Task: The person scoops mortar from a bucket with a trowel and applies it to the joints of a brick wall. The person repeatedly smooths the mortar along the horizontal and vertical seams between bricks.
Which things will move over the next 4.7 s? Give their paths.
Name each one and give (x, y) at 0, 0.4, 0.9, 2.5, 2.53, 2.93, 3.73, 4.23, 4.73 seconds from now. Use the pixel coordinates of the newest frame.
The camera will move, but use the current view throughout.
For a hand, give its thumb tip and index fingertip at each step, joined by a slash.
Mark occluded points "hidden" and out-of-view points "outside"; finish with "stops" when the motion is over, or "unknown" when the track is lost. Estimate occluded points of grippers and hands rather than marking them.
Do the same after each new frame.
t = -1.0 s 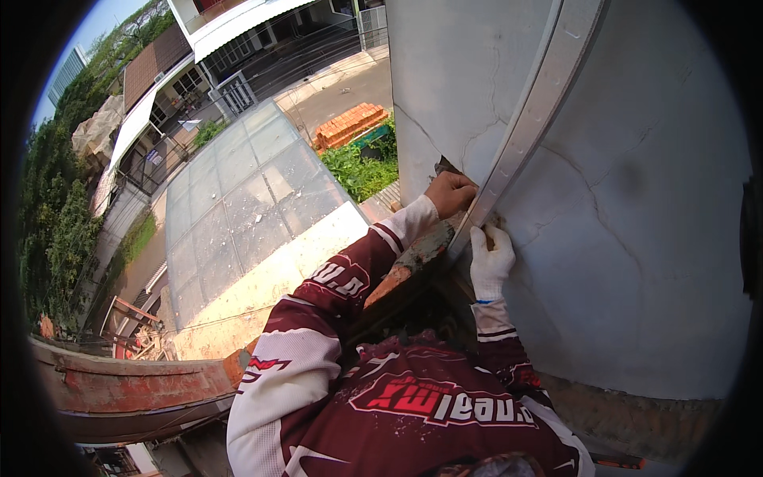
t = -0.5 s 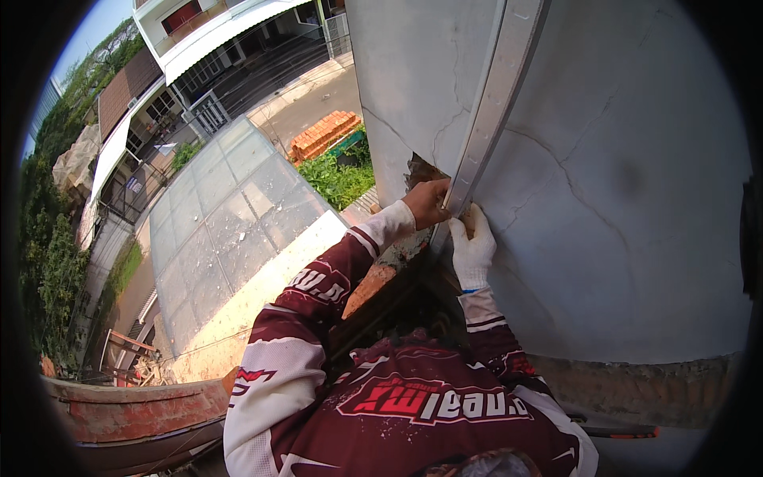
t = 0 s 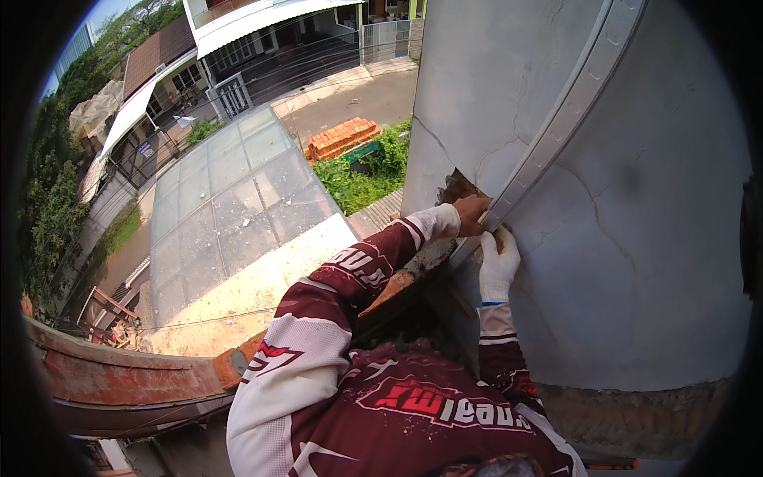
left hand: (485, 233)/(496, 213) (489, 232)/(502, 210) (495, 232)/(505, 214) (493, 233)/(508, 207) (494, 234)/(508, 208) (490, 230)/(499, 206) (417, 378)/(392, 368) (390, 427)/(402, 418) (356, 451)/(367, 444)
right hand: (488, 234)/(492, 225) (495, 237)/(494, 228) (505, 233)/(501, 225) (501, 237)/(502, 228) (501, 238)/(502, 229) (502, 234)/(502, 224) (449, 329)/(450, 326) (432, 328)/(432, 324) (419, 342)/(421, 339)

